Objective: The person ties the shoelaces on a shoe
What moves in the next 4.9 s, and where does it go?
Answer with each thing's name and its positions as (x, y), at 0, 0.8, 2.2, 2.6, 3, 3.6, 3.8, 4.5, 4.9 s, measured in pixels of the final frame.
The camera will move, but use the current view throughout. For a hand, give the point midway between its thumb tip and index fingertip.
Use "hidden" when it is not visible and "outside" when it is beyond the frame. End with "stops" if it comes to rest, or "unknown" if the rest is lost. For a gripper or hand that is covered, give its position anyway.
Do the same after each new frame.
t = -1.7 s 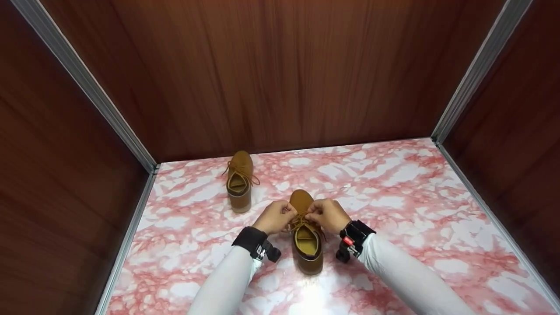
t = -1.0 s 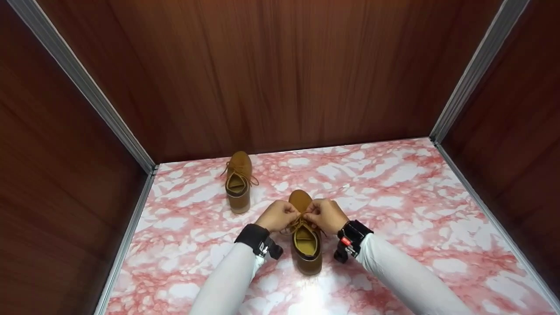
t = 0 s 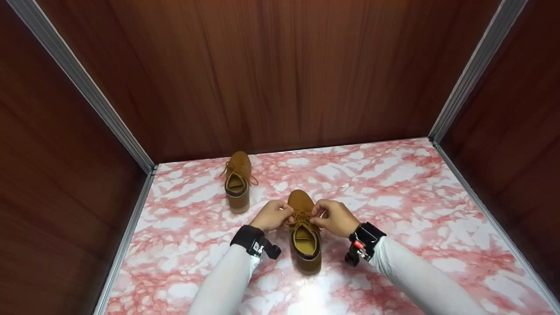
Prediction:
left hand: (297, 209) (296, 208) (285, 216) (287, 216) (292, 210) (295, 209) (296, 209) (293, 209) (286, 213)
right hand: (315, 216) (313, 212) (327, 222) (322, 223) (327, 223) (332, 225) (331, 214) (335, 214) (341, 216)

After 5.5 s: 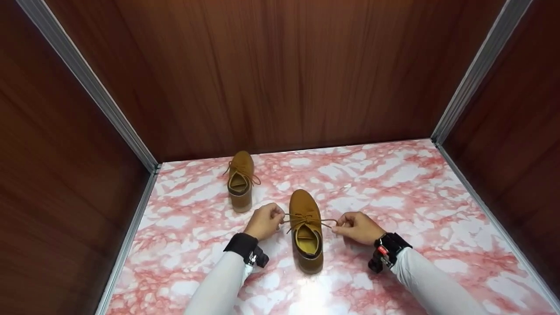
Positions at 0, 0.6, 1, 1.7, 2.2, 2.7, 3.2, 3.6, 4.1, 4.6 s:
right hand: (339, 225) (328, 225) (325, 226) (325, 226) (333, 230) (336, 228) (343, 215) (350, 214) (352, 219) (344, 219)

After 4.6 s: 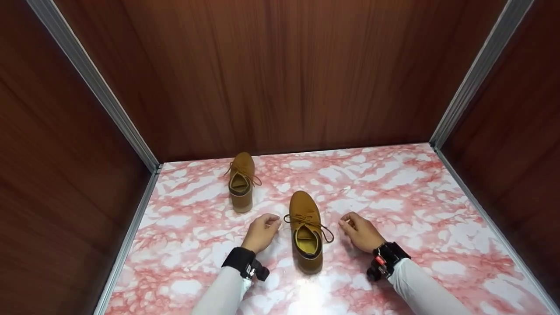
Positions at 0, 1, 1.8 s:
tan suede shoe: (306, 233) (306, 232) (292, 192)
brown shoelace: (306, 223) (306, 223) (292, 186)
left hand: (285, 217) (303, 233) (290, 202)
right hand: (344, 220) (323, 240) (307, 204)

